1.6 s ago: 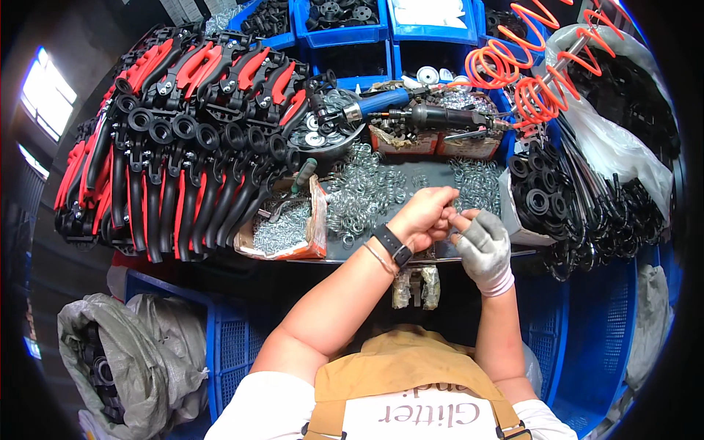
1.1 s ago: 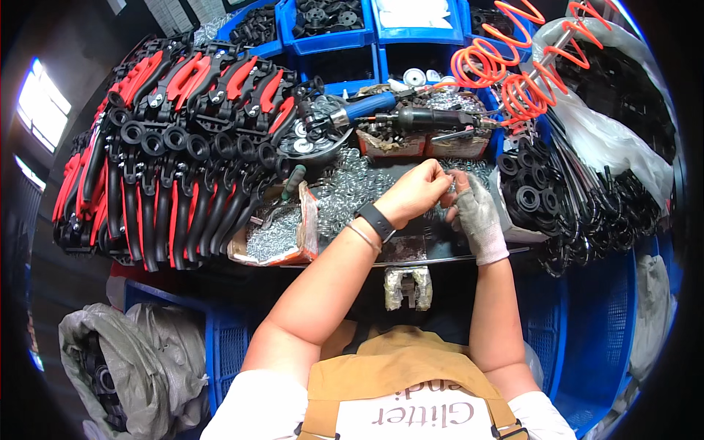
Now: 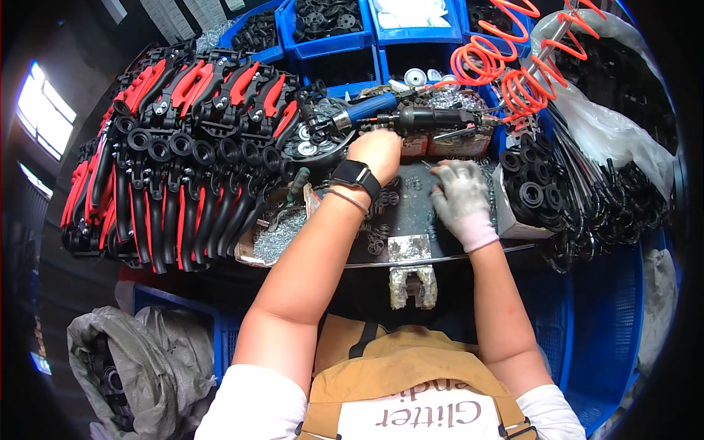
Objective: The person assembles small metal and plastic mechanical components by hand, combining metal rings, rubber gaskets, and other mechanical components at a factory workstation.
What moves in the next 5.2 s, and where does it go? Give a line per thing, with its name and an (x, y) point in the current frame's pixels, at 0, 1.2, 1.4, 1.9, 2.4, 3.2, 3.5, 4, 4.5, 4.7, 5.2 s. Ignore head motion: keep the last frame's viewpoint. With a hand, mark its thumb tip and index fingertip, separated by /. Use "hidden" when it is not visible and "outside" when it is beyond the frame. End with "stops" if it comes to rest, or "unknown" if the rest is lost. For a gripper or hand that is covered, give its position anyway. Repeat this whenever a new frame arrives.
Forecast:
small tangled metal springs: hidden (438, 173) (446, 171) (447, 176) (440, 181) (450, 179) (460, 175) (453, 182) (458, 183) (453, 180) (447, 179)
left hand: (392, 158)/(392, 157) (413, 160)/(415, 156) (418, 166)/(420, 157) (442, 175)/(440, 174) (436, 171)/(433, 178) (445, 177)/(441, 175) (438, 176)/(433, 181) (447, 183)/(443, 178) (455, 184)/(454, 176) (446, 173)/(443, 180) (441, 173)/(441, 183)
right hand: (436, 193)/(435, 172) (447, 194)/(443, 184) (456, 171)/(452, 164) (460, 169)/(448, 172) (450, 198)/(447, 181) (461, 173)/(451, 179) (461, 183)/(467, 171) (462, 178)/(455, 181) (466, 178)/(457, 184) (463, 183)/(470, 173) (458, 185)/(467, 176)

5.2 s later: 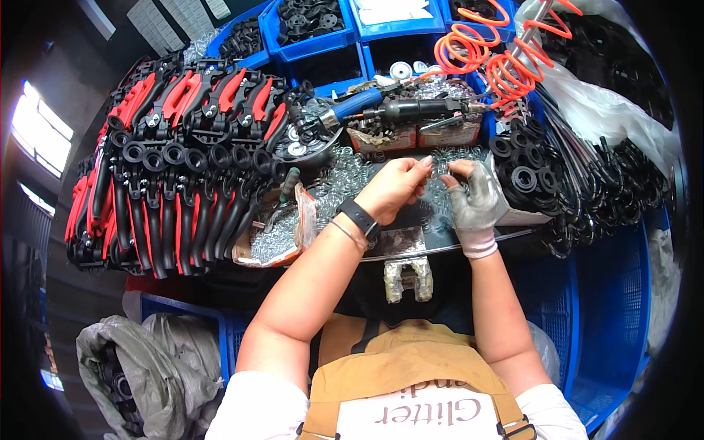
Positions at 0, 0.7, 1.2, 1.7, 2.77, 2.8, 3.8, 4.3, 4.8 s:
small tangled metal springs: hidden hidden (403, 185) (419, 192) (427, 196) (425, 197) (433, 178) (436, 196) (431, 180)
left hand: (432, 164)/(432, 173) (382, 213)/(375, 213) (398, 186)/(394, 184) (400, 190)/(400, 192) (408, 189)/(412, 193) (407, 188)/(410, 193) (420, 165)/(403, 157) (436, 205)/(435, 189) (429, 186)/(429, 176)
right hand: (448, 174)/(457, 165) (425, 195)/(424, 173) (408, 188)/(408, 184) (431, 197)/(436, 183) (437, 204)/(444, 192) (438, 205)/(445, 193) (433, 181)/(438, 165) (461, 161)/(439, 154) (438, 183)/(434, 176)

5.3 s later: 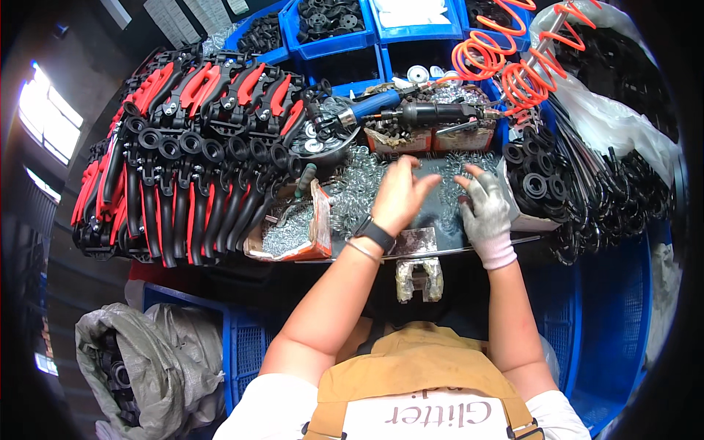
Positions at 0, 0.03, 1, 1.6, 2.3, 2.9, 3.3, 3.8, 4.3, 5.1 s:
small tangled metal springs: hidden hidden hidden hidden hidden hidden (399, 176) (416, 190) (437, 196) hidden
left hand: (432, 177)/(414, 164) (418, 176)/(406, 166) (399, 192)/(393, 184) (438, 181)/(434, 177) (381, 161)/(379, 161) (353, 150)/(342, 141) (396, 185)/(392, 175) (413, 197)/(407, 189) (435, 200)/(436, 198) (365, 156)/(363, 157)
right hand: (467, 197)/(462, 180) (465, 196)/(461, 179) (438, 180)/(440, 173) (442, 175)/(437, 184) (437, 178)/(435, 162) (418, 163)/(422, 155) (407, 161)/(401, 172) (424, 181)/(418, 187) (446, 190)/(444, 190) (393, 174)/(392, 155)

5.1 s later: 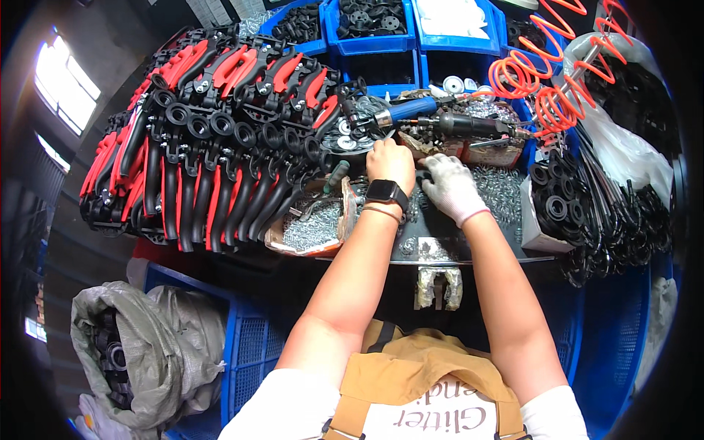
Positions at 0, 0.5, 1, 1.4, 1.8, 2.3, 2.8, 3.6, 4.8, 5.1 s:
small tangled metal springs: hidden (430, 156) (452, 192) (475, 197) (469, 202) (466, 202) (458, 210) (485, 194) (482, 198) (459, 198)
left hand: (398, 158)/(395, 159) (420, 157)/(415, 158) (439, 183)/(441, 188) (453, 195)/(444, 191) (465, 201)/(461, 202) (454, 197)/(453, 197) (456, 201)/(455, 208) (458, 198)/(464, 204) (476, 205)/(475, 194) (456, 180)/(461, 189)
right hand: (424, 180)/(424, 161) (443, 155)/(436, 153) (471, 201)/(464, 187) (485, 197)/(480, 190) (475, 208)/(473, 200) (483, 198)/(472, 198) (468, 225)/(466, 214) (486, 199)/(485, 186) (491, 197)/(486, 191) (478, 221)/(476, 214)

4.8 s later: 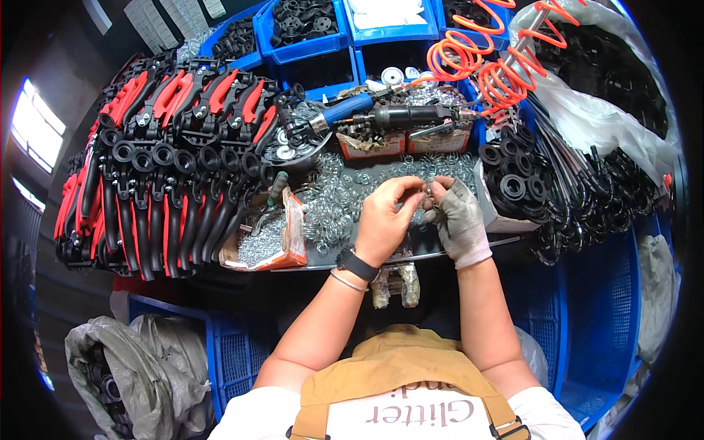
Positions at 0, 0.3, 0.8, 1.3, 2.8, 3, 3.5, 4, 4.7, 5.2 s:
small tangled metal springs: (427, 188) (404, 192) hidden hidden hidden hidden hidden hidden hidden hidden
left hand: (421, 197)/(419, 186) (398, 174)/(405, 182) (429, 203)/(427, 186) (405, 194)/(403, 191) (374, 178)/(376, 174) (376, 171)/(374, 165) (408, 157)/(396, 152) (410, 147)/(402, 145) (351, 100)/(353, 90) (317, 160)/(317, 150)
right hand: (436, 186)/(432, 180) (425, 213)/(421, 207) (465, 170)/(428, 171) (425, 212)/(422, 194) (394, 174)/(398, 172) (421, 164)/(428, 160) (423, 161)/(428, 167) (436, 172)/(441, 158) (409, 200)/(408, 175) (389, 187)/(386, 176)

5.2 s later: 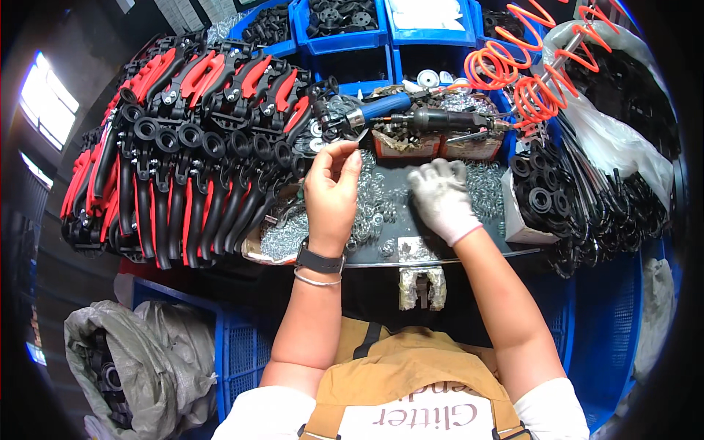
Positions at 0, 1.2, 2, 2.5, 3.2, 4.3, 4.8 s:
small tangled metal springs: hidden hidden hidden hidden hidden (424, 220) (442, 214)
pile of loose metal springs: (473, 189) (475, 185) (480, 189) (495, 191) (474, 191) stops
left hand: (357, 155)/(358, 145) (421, 191)/(414, 169) (418, 121)/(416, 115) (400, 199)/(403, 188) (344, 231)/(346, 216) (417, 228)/(415, 214) (413, 205)/(411, 187)
right hand: (420, 190)/(417, 178) (433, 190)/(427, 180) (418, 216)/(414, 198) (446, 184)/(443, 167) (493, 146)/(497, 142) (433, 226)/(428, 217) (453, 213)/(449, 205)

